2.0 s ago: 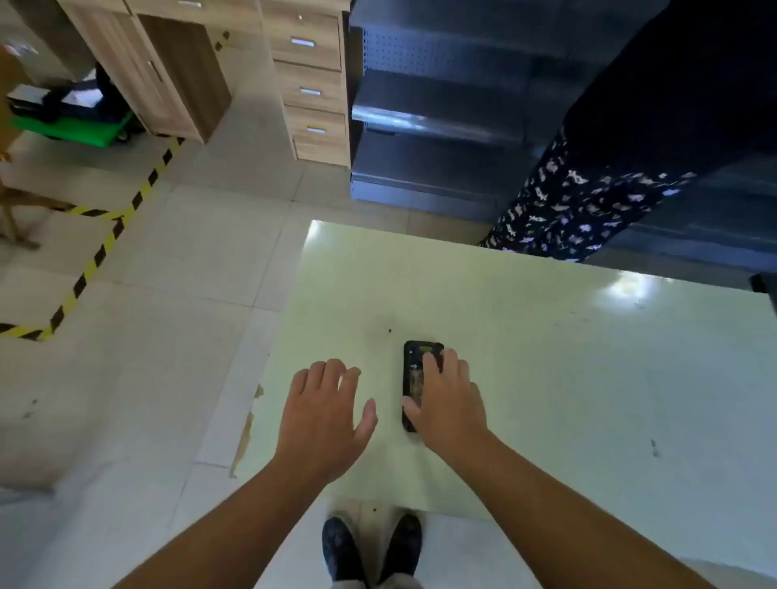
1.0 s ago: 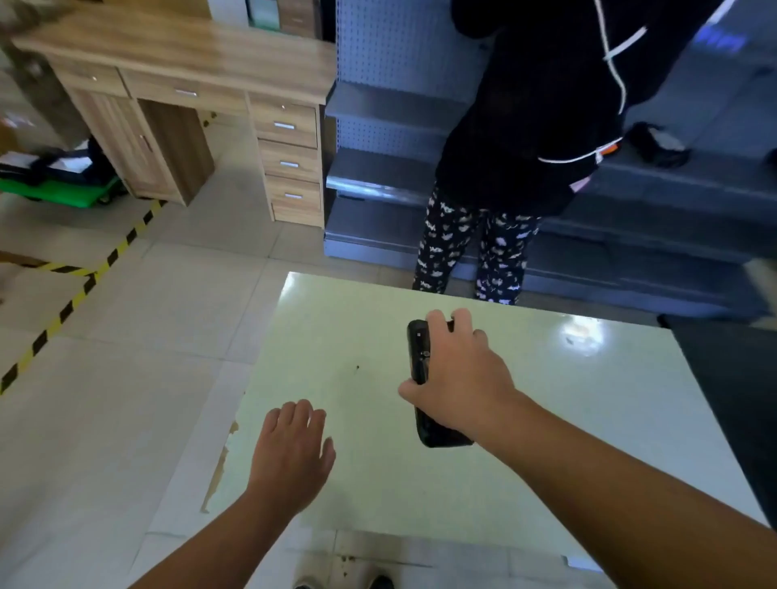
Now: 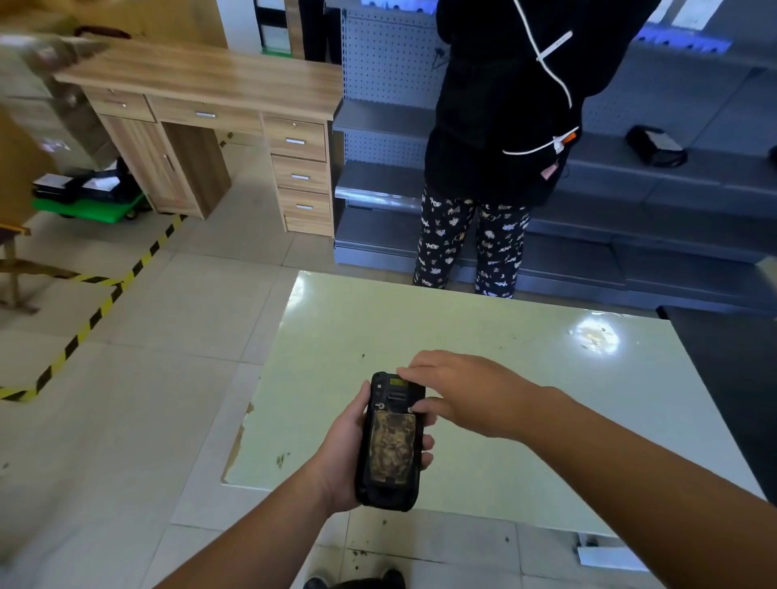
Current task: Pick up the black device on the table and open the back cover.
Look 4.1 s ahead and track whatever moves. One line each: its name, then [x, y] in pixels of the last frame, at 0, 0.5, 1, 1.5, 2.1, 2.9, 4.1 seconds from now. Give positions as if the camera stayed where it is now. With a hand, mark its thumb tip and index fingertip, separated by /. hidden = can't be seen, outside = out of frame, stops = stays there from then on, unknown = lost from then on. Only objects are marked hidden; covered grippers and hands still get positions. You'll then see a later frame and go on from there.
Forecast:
black handheld scanner: [391, 441] [384, 444] [376, 441] [373, 421] [373, 427] [376, 422] [373, 416]
worn brown back cover: [391, 446] [384, 452] [375, 455] [373, 427] [376, 437] [377, 429] [382, 417]
left hand: [379, 377]/[432, 403] [374, 380]/[423, 408] [357, 385]/[401, 407] [349, 370]/[394, 388] [352, 372]/[397, 389] [352, 371]/[402, 386] [351, 372]/[396, 383]
right hand: [412, 399]/[399, 381] [391, 407]/[385, 379] [360, 396]/[373, 386] [377, 387]/[374, 386] [382, 402]/[373, 380] [389, 396]/[381, 386] [365, 425]/[387, 384]

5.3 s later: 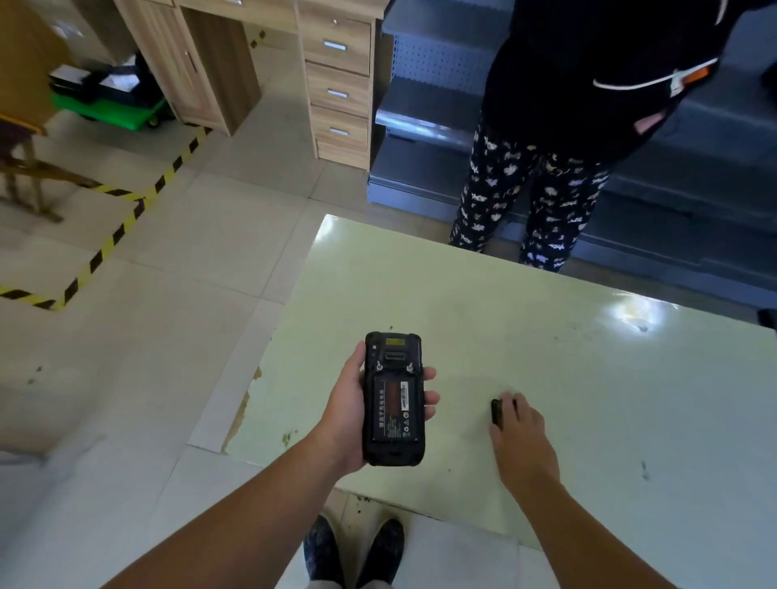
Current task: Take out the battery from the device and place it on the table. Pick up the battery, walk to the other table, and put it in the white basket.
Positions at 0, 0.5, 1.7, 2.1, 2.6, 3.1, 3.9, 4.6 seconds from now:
black handheld scanner: [393, 398] [390, 416] [408, 421] [397, 406] [389, 388] [383, 392] stops
worn brown back cover: [498, 413] [513, 425] stops
black rectangular battery: [395, 408] [392, 422] [410, 427] [455, 429] [493, 428] [692, 475] outside outside
left hand: [366, 344]/[419, 365] [372, 358]/[417, 394] [389, 363]/[436, 387] [427, 373]/[380, 345] [412, 396]/[374, 356] [635, 473]/[609, 410] outside outside
right hand: [493, 423]/[510, 390] [380, 466]/[387, 385] [389, 450]/[414, 406] [435, 446]/[454, 410] [483, 441]/[495, 417] [682, 488]/[710, 464] outside outside

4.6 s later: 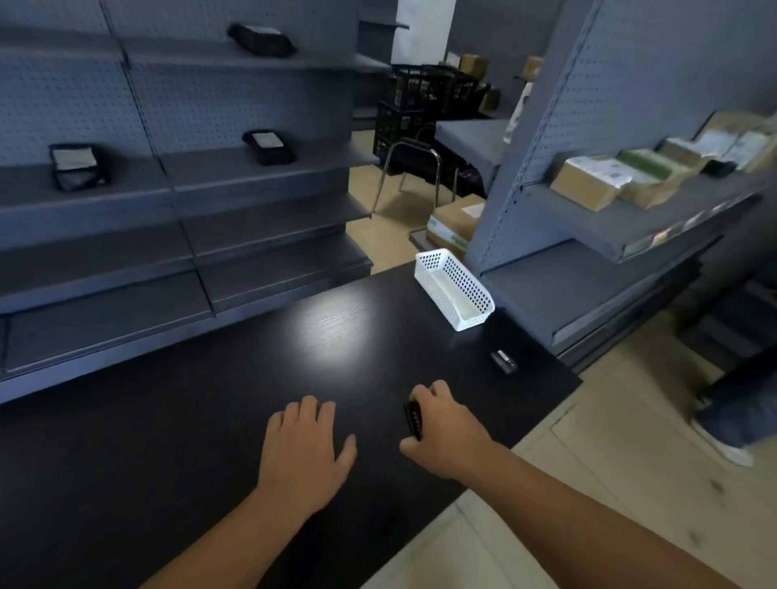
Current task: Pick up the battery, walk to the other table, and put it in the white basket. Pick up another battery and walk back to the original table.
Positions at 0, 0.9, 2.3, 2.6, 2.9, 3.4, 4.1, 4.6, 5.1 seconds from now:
black rectangular battery: [414, 419] [500, 307] [469, 301] [469, 301] hidden hidden hidden hidden hidden
black rectangular battery: [504, 361] [504, 361] [491, 351] [451, 359] [391, 454] outside hidden hidden hidden
left hand: [353, 436]/[332, 413] [465, 318]/[440, 311] [447, 360]/[419, 376] [439, 385]/[401, 396] [377, 522]/[324, 542] outside unknown
right hand: [402, 440]/[415, 406] [498, 312]/[498, 299] [501, 359]/[473, 346] [461, 363]/[430, 351] [405, 467]/[364, 463] outside unknown

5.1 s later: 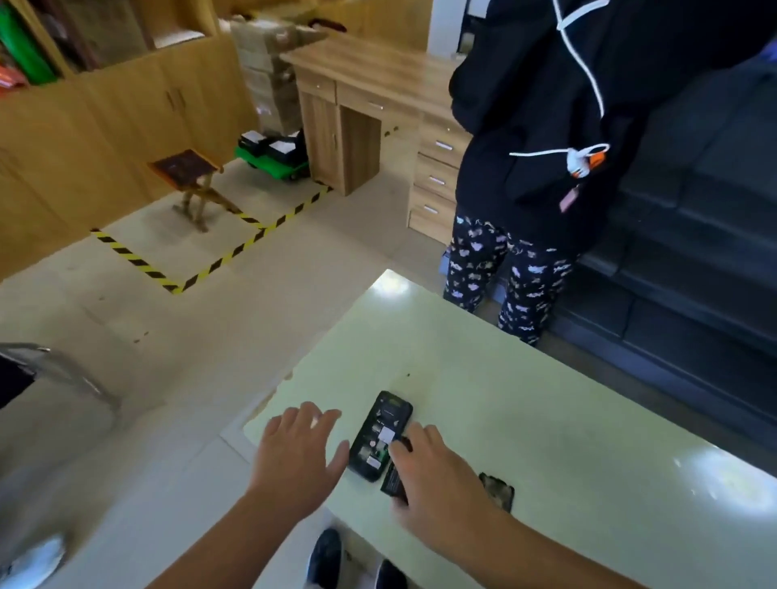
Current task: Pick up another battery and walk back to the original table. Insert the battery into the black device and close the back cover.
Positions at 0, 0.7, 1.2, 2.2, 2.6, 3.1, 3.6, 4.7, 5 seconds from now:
black handheld scanner: [380, 435] [389, 437] [405, 427] [418, 426] [425, 417] [415, 416] [411, 401] [396, 410] [415, 386]
worn brown back cover: [495, 493] [495, 493] hidden hidden hidden [490, 505] [491, 509] [469, 507] [522, 357]
black rectangular battery: [396, 475] [421, 440] [420, 435] [419, 433] [426, 423] [413, 422] [410, 406] [397, 416] [420, 390]
left hand: [343, 444]/[329, 429] [416, 432]/[376, 406] [417, 369]/[444, 391] [420, 358]/[460, 421] [422, 353]/[468, 412] [420, 369]/[461, 413] [424, 364]/[454, 392] [395, 358]/[438, 402] [416, 336]/[461, 378]
right hand: [398, 483]/[395, 450] [410, 493]/[421, 453] [406, 452]/[413, 405] [405, 448]/[409, 418] [417, 440]/[419, 405] [469, 532]/[490, 467] [474, 544]/[495, 486] [463, 525]/[465, 482] [513, 346]/[531, 317]

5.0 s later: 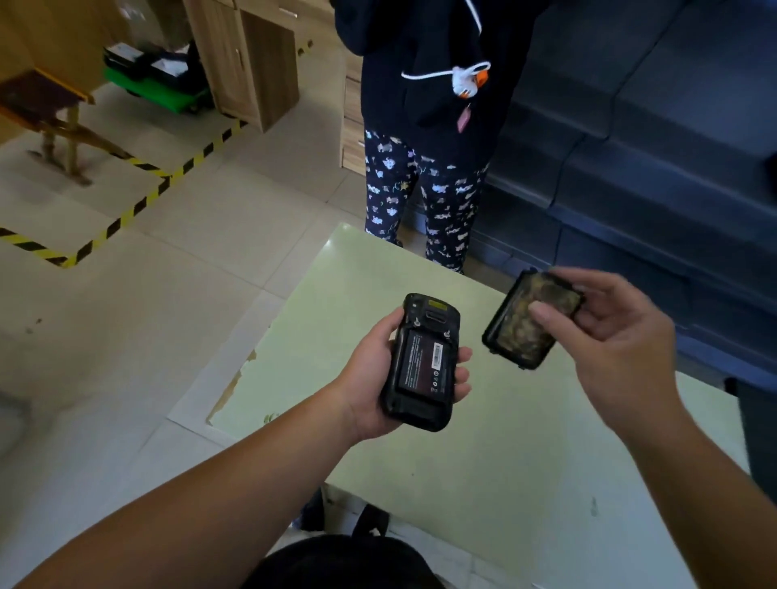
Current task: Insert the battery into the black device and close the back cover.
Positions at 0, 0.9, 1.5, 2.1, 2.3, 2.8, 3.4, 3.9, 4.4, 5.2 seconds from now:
black handheld scanner: [421, 362] [451, 351] [450, 358] [454, 352] [467, 354] [479, 359] [466, 370] [465, 365] [466, 372] [453, 367]
worn brown back cover: [532, 318] [476, 348] [479, 366] [528, 346] [542, 354] [547, 394] [564, 364] [509, 377] [500, 379] [488, 373]
black rectangular battery: [425, 364] hidden hidden [451, 356] [466, 361] [481, 367] [466, 377] hidden hidden hidden
left hand: [414, 307]/[465, 345] [446, 282]/[502, 319] [446, 288]/[498, 333] [454, 280]/[513, 323] [459, 275]/[523, 324] [446, 280]/[524, 337] [448, 306]/[504, 337] [462, 306]/[511, 337] [461, 312]/[513, 355] [451, 296]/[500, 343]
right hand: [531, 311]/[548, 279] [481, 346]/[492, 295] [475, 384]/[486, 315] [533, 353]/[549, 292] [557, 326]/[545, 295] [459, 429]/[523, 355] [539, 327]/[553, 311] [492, 353]/[519, 312] [469, 371]/[512, 310] [468, 394]/[497, 304]

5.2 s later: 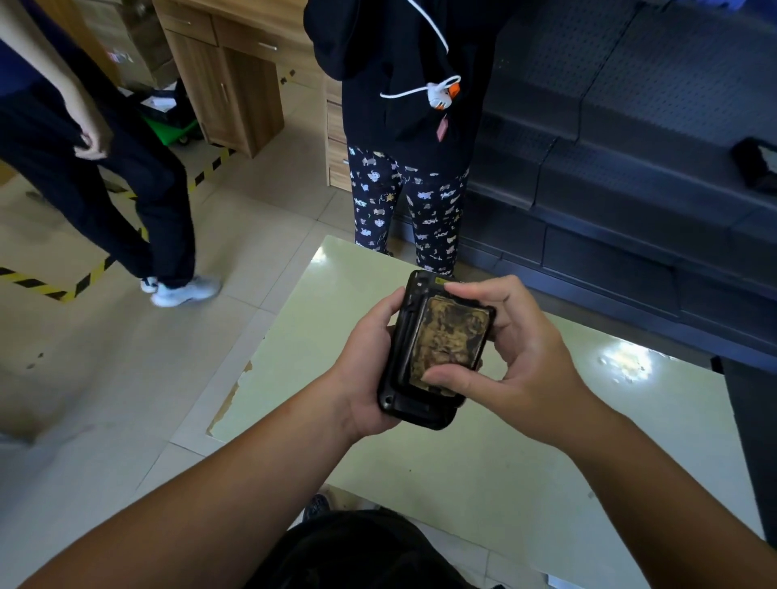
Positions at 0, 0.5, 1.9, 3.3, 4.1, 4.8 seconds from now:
black handheld scanner: [426, 351] [421, 345] [431, 342] [441, 348] [434, 364] [436, 365]
worn brown back cover: [447, 346] [447, 339] [451, 327] [456, 352] [436, 372] [436, 374]
left hand: [419, 286]/[468, 327] [417, 288]/[465, 322] [427, 283]/[482, 317] [428, 270]/[501, 318] [445, 309]/[480, 330] [433, 313]/[472, 334]
right hand: [431, 366]/[451, 285] [428, 367]/[446, 282] [433, 359]/[452, 272] [437, 397]/[458, 294] [452, 356]/[437, 320] [472, 323]/[465, 281]

